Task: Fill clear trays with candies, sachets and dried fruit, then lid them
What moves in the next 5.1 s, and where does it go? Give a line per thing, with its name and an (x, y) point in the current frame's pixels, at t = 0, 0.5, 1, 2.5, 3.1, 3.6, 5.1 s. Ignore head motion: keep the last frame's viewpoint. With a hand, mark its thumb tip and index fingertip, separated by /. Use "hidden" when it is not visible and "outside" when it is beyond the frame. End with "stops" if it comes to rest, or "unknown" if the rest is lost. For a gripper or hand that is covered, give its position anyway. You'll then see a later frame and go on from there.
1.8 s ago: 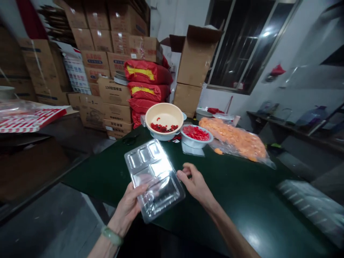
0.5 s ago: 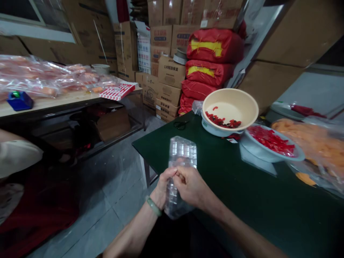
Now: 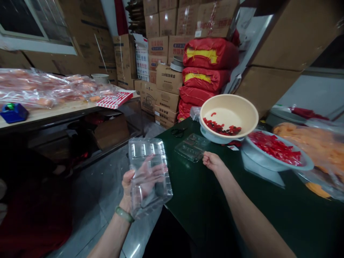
stack of clear plastic trays: (150, 176) (181, 178) (177, 182) (184, 201) (217, 212) (185, 189) (128, 194)
left hand: (134, 169)/(154, 155) (180, 173)/(193, 172) (174, 172)/(184, 192) (181, 196)/(189, 178) (220, 200)/(220, 187) (180, 182)/(189, 166) (120, 182)/(133, 174)
right hand: (200, 149)/(207, 153) (173, 187)/(181, 189) (170, 185)/(178, 189) (181, 203)/(192, 206) (220, 209)/(226, 226) unknown

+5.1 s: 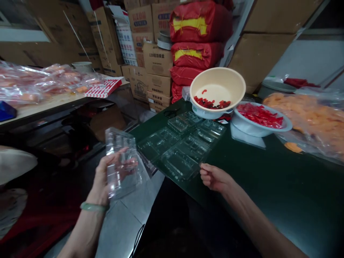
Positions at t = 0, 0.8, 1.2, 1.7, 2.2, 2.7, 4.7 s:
stack of clear plastic trays: (125, 163) (199, 190) (215, 184) (223, 192) (224, 191) (226, 193) (214, 172)
clear plastic tray: hidden hidden hidden hidden (264, 163) (242, 155) (244, 149)
left hand: (115, 153)/(128, 149) (193, 172)/(212, 171) (211, 166)/(233, 175) (235, 188)/(233, 170) (246, 197)/(225, 157) (258, 205)/(234, 166) unknown
right hand: (198, 166)/(205, 168) (192, 193)/(203, 200) (217, 178)/(223, 194) (225, 183)/(229, 192) (283, 164)/(289, 173) (257, 149)/(257, 152) unknown

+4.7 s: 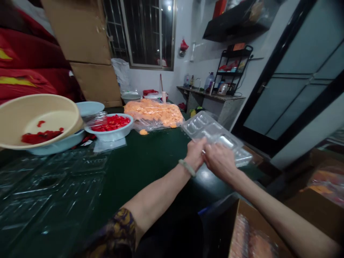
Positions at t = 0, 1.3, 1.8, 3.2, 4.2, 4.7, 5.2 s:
stack of clear plastic trays: (211, 134) (63, 230) outside (24, 239) (38, 246) outside (33, 228)
clear plastic tray: hidden hidden (86, 179) hidden (8, 188) stops
clear plastic tray: hidden hidden hidden hidden hidden (88, 204) (85, 220)
right hand: (207, 153)/(209, 152) (34, 241)/(59, 242) (98, 169)/(109, 175) unknown

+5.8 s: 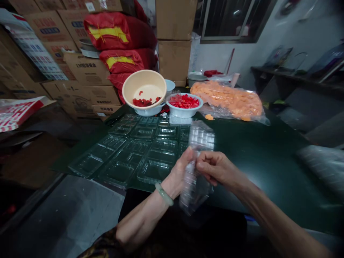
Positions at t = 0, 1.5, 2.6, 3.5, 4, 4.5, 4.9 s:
stack of clear plastic trays: (197, 166) (182, 151) (183, 142) (222, 169) (228, 161) (204, 148) (224, 141)
clear plastic tray: hidden hidden (243, 170) (229, 176) stops
clear plastic tray: hidden hidden hidden hidden (241, 159) (245, 131) (239, 130)
left hand: (188, 147)/(212, 158) (180, 131)/(188, 130) (188, 128)/(192, 123) (221, 145)/(238, 153) (235, 151)/(224, 137) (205, 120)/(211, 122) (232, 123)/(220, 123)

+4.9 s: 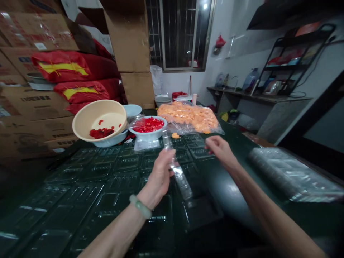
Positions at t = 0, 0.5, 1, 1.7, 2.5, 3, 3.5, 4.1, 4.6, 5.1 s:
stack of clear plastic trays: (177, 166) (245, 195) (221, 180) (226, 193) stops
clear plastic tray: (198, 197) (198, 197) (191, 184) (187, 207) stops
stack of clear plastic trays: hidden hidden hidden hidden hidden (182, 167) (135, 209) (155, 195) (156, 197) (165, 169)
left hand: (174, 150)/(172, 147) (240, 199)/(222, 180) (213, 245)/(213, 223) unknown
right hand: (205, 143)/(206, 143) (248, 186)/(250, 175) (229, 177)/(230, 180) unknown

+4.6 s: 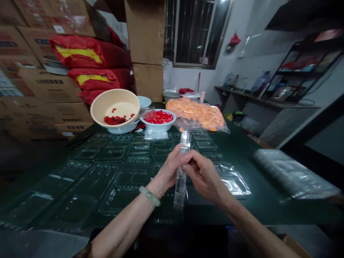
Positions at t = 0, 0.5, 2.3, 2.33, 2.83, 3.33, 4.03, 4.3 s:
stack of clear plastic trays: (232, 179) (232, 179) (222, 177) (223, 178) (223, 183) hidden hidden hidden
stack of clear plastic trays: (182, 171) (183, 154) (258, 184) (257, 184) (262, 186) hidden hidden hidden
clear plastic tray: hidden (225, 135) (225, 142) (225, 142) (225, 142) (225, 142) hidden hidden
left hand: (191, 155)/(190, 151) (179, 137)/(187, 133) (225, 211)/(230, 208) (225, 211)/(230, 208) (208, 155)/(202, 151) (212, 157)/(206, 153) (100, 152)/(97, 153) (108, 124)/(107, 119)
right hand: (184, 165)/(185, 168) (241, 130)/(243, 129) (276, 194)/(297, 197) (273, 193)/(294, 196) (212, 150)/(212, 144) (212, 156)/(212, 152) (159, 159)/(161, 152) (144, 142)/(146, 139)

